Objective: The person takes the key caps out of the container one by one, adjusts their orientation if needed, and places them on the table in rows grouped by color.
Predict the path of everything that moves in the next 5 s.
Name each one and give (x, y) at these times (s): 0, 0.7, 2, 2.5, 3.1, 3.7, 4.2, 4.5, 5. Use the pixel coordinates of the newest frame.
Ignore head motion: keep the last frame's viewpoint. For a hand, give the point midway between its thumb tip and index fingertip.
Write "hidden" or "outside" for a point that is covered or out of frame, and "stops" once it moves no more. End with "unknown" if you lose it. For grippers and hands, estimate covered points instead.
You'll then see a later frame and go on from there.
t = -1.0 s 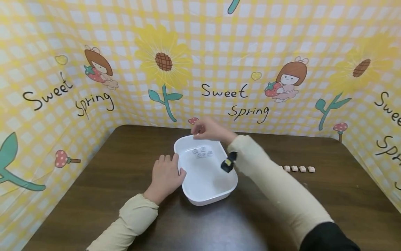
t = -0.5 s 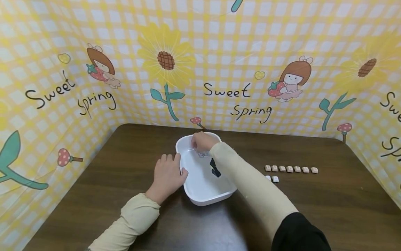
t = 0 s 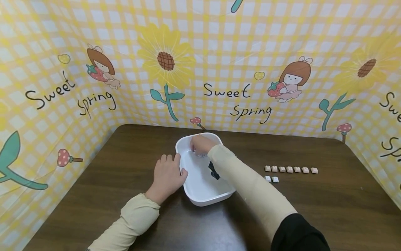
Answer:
white key cap: (194, 151) (190, 147) (282, 174) (283, 179) stops
right hand: (187, 152) (183, 149) (274, 174) (275, 179) (276, 179) (283, 160) (227, 125) (189, 137) (194, 154)

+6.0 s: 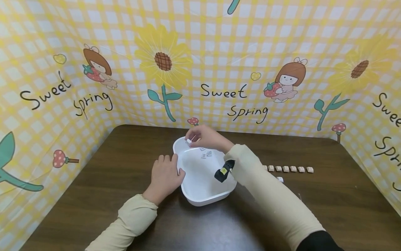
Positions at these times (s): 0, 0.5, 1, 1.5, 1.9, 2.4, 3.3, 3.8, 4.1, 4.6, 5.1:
white key cap: (189, 141) (205, 151) (232, 159) (256, 165) (275, 167) (286, 171) (288, 179) stops
right hand: (182, 144) (197, 152) (222, 161) (245, 167) (264, 167) (274, 171) (278, 178) (283, 174) (274, 156) (208, 136) (195, 150)

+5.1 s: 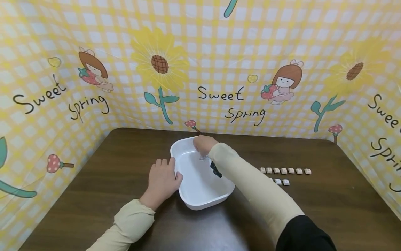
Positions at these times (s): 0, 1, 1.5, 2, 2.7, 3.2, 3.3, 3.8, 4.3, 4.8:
white key cap: (203, 155) (196, 153) (199, 152) (214, 156) (239, 160) (266, 164) (272, 165) (293, 175) (295, 181) (294, 181)
right hand: (193, 153) (187, 155) (191, 154) (205, 156) (229, 161) (255, 166) (260, 167) (282, 176) (285, 182) (286, 182)

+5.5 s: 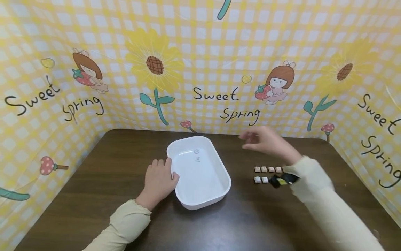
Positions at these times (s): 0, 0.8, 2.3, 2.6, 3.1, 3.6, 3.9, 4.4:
white key cap: (198, 159) (197, 159) (217, 161) (240, 162) (290, 168) (296, 179) stops
right hand: (234, 143) (190, 157) (209, 163) (230, 165) (278, 168) (286, 180) stops

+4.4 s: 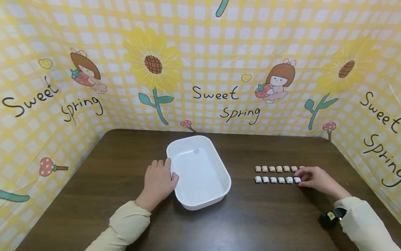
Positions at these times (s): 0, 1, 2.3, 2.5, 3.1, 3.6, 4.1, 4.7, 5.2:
white key cap: (197, 151) (197, 151) (190, 153) (189, 152) (212, 160) (271, 161) (309, 173) (306, 178) (306, 178)
right hand: (288, 180) (185, 148) (181, 155) (181, 155) (204, 163) (258, 161) (299, 172) (297, 178) (297, 179)

